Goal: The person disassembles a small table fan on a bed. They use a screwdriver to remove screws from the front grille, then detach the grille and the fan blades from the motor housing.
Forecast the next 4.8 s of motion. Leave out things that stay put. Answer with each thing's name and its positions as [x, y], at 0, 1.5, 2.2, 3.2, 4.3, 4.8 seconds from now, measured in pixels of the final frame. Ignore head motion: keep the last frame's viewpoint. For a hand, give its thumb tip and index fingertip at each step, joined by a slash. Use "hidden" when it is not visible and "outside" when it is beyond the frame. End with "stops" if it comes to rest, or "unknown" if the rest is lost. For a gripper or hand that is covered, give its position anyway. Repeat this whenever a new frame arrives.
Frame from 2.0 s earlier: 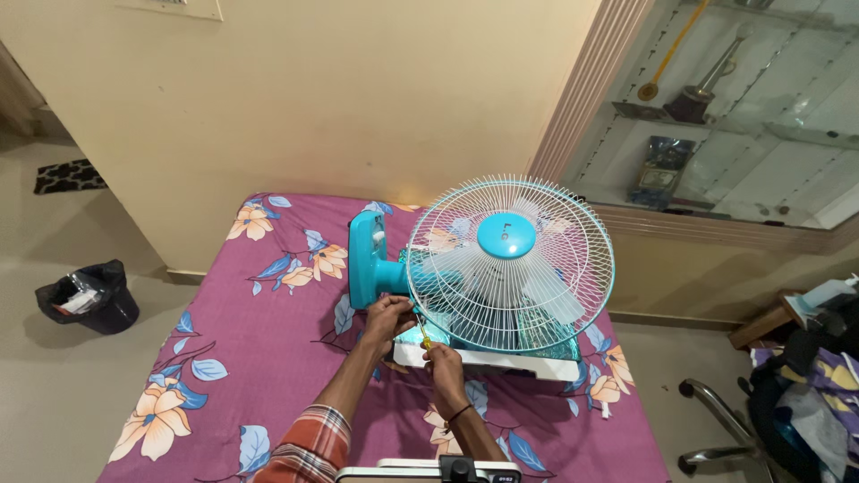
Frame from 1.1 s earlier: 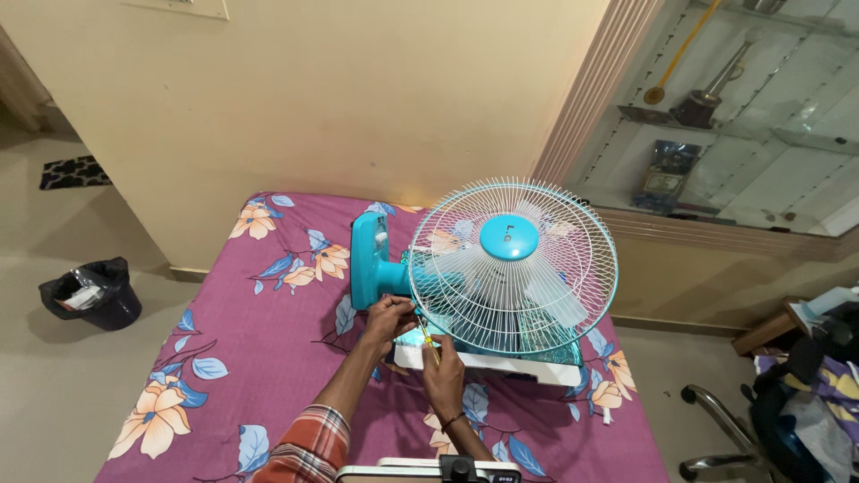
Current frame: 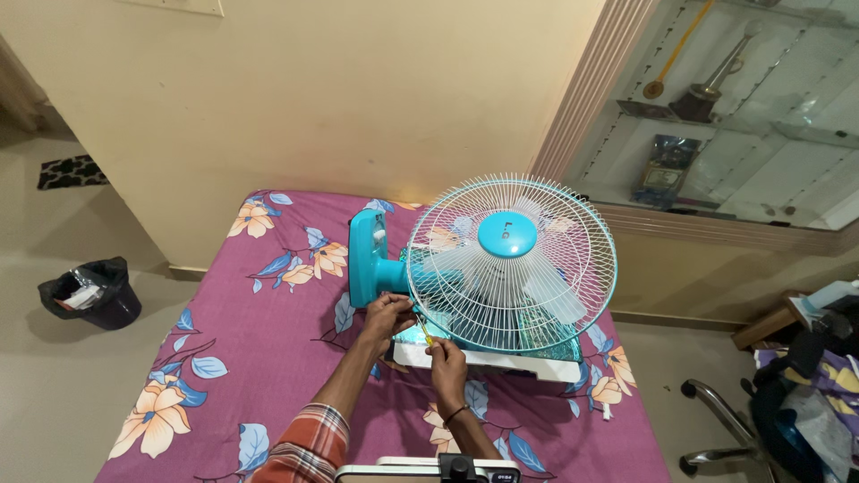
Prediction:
yellow screwdriver: [428, 338] [450, 341] [448, 347] stops
left hand: [408, 302]/[409, 301] [412, 306]/[411, 311] [412, 311]/[411, 315] [414, 309]/[413, 317] [413, 306]/[414, 314] [419, 316]/[419, 320]
right hand: [435, 345]/[430, 340] [431, 326]/[427, 328] stops

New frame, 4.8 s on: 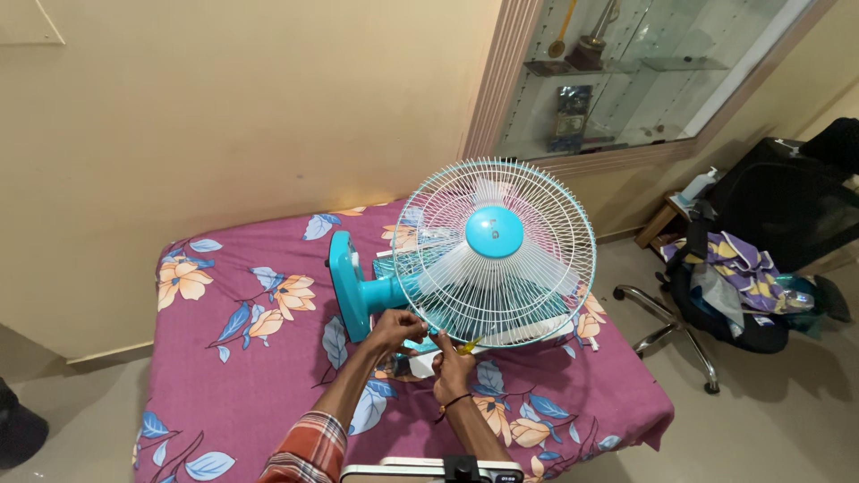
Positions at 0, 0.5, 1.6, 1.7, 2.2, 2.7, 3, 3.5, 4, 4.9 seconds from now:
yellow screwdriver: [467, 347] [467, 354] [466, 352] [466, 351] [465, 352] [465, 351] [465, 352] [466, 352] [468, 375] [483, 416]
white front grille with teal hub: [495, 243] [500, 247] [498, 247] [498, 247] [497, 247] [499, 246] [499, 247] [499, 246] [497, 247] [465, 240]
teal grille retaining ring: [497, 255] [498, 258] [498, 257] [498, 258] [497, 257] [499, 255] [499, 257] [499, 257] [495, 258] [478, 277]
right hand: [442, 333]/[443, 338] [444, 336]/[442, 341] [443, 337]/[441, 339] [443, 337]/[442, 338] [442, 335]/[443, 339] [442, 334]/[443, 338] [442, 336]/[443, 338] [441, 336]/[442, 338] [455, 370]/[457, 372] [531, 354]/[548, 354]

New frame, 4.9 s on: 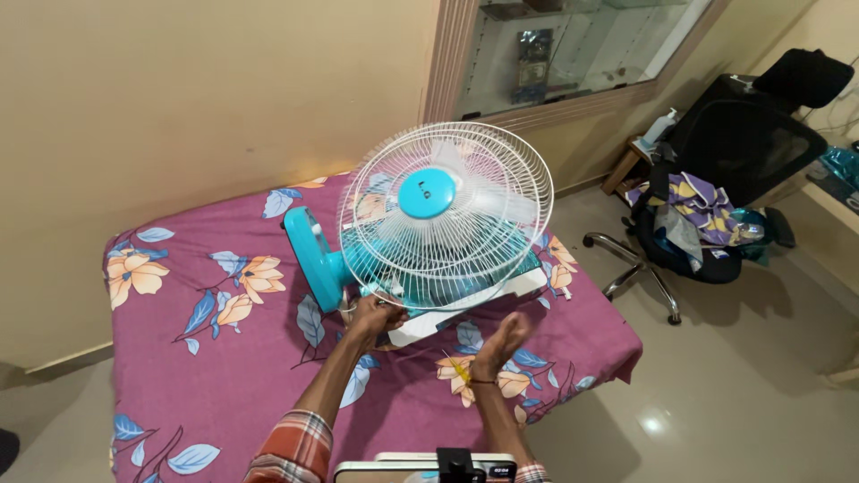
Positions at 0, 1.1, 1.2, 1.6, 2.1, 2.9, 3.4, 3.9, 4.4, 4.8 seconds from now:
teal and white table fan body: [396, 236] [398, 210] [399, 211] [399, 210] [415, 206] stops
white front grille with teal hub: [434, 205] [417, 168] [420, 171] [432, 185] [468, 190] [487, 229] [481, 227] [483, 227] [490, 230] [516, 260]
teal grille retaining ring: [450, 241] [446, 259] stops
right hand: [508, 312]/[524, 310] [448, 251]/[464, 217] [454, 254]/[469, 219] [467, 269]/[485, 234] [497, 281]/[519, 249] [511, 303]/[531, 278] [502, 300]/[523, 277] [508, 294]/[525, 274] [504, 299]/[521, 277] [490, 301]/[511, 274]

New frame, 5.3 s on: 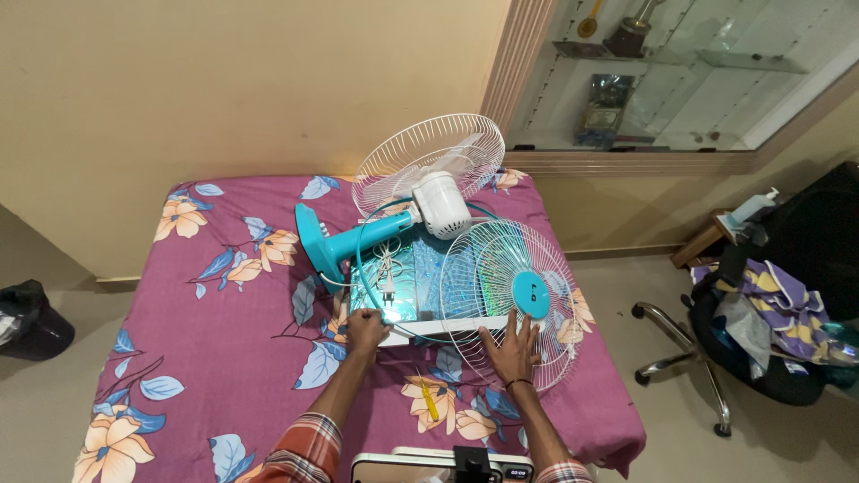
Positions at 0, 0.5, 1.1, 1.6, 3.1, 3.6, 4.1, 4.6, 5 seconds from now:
right hand: [480, 330]/[514, 309] [462, 321]/[487, 297] [396, 324]/[399, 305] [388, 319]/[388, 307] stops

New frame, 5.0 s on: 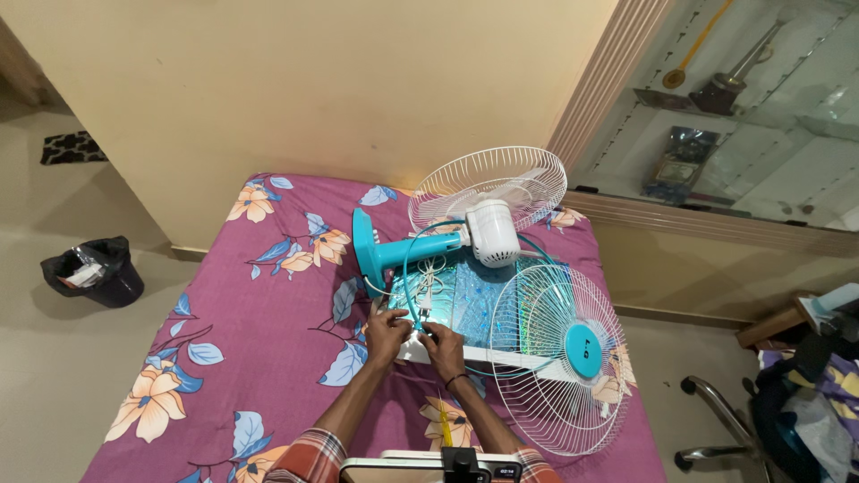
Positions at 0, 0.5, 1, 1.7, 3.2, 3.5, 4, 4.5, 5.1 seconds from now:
teal grille retaining ring: [489, 297] [490, 295] [492, 295] [489, 295] [484, 296] [483, 295] [477, 297] [474, 294] [468, 289]
left hand: [408, 326]/[407, 312] [413, 321]/[410, 323] [417, 318]/[409, 323] [411, 323]/[417, 328] [398, 308]/[400, 319] [407, 317]/[408, 318] [417, 318]/[413, 320] stops
right hand: [420, 335]/[423, 323] [419, 336]/[423, 323] [420, 336]/[424, 323] [419, 335]/[423, 322] [414, 334]/[419, 322] [414, 335]/[419, 321] [426, 352]/[434, 349] [433, 342]/[435, 339] [432, 339]/[433, 334]

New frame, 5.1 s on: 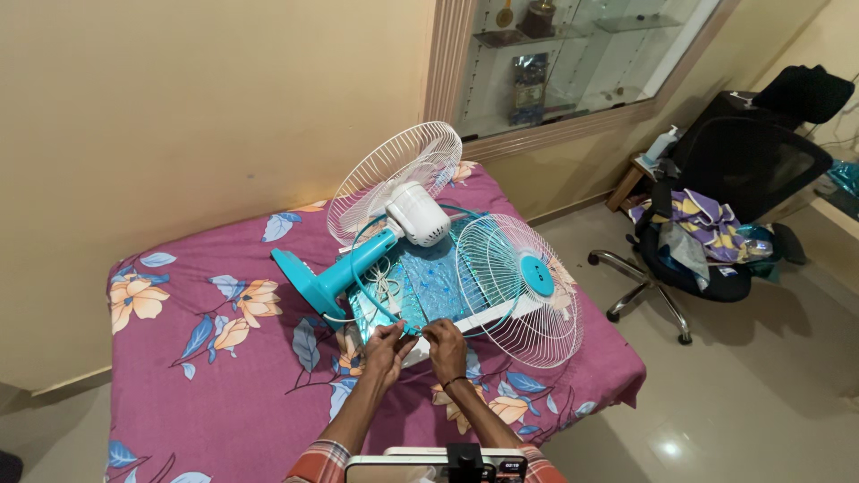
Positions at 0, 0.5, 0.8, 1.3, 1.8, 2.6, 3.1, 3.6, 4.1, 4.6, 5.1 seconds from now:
left hand: [399, 324]/[396, 327] [402, 323]/[397, 324] [406, 319]/[399, 322] [409, 317]/[401, 322] [412, 325]/[401, 330] [419, 327]/[410, 328] [427, 330]/[415, 333] [414, 332]/[405, 334] [403, 333]/[395, 337] [354, 330]/[356, 339] [429, 347]/[426, 335]
right hand: [427, 334]/[425, 328] [429, 335]/[426, 330] [425, 336]/[433, 332] [423, 328]/[420, 329] [424, 331]/[419, 341] [429, 333]/[423, 340] [429, 330]/[426, 343] [444, 340]/[441, 346] [439, 339]/[438, 338] [441, 346]/[436, 339] [463, 336]/[460, 328]

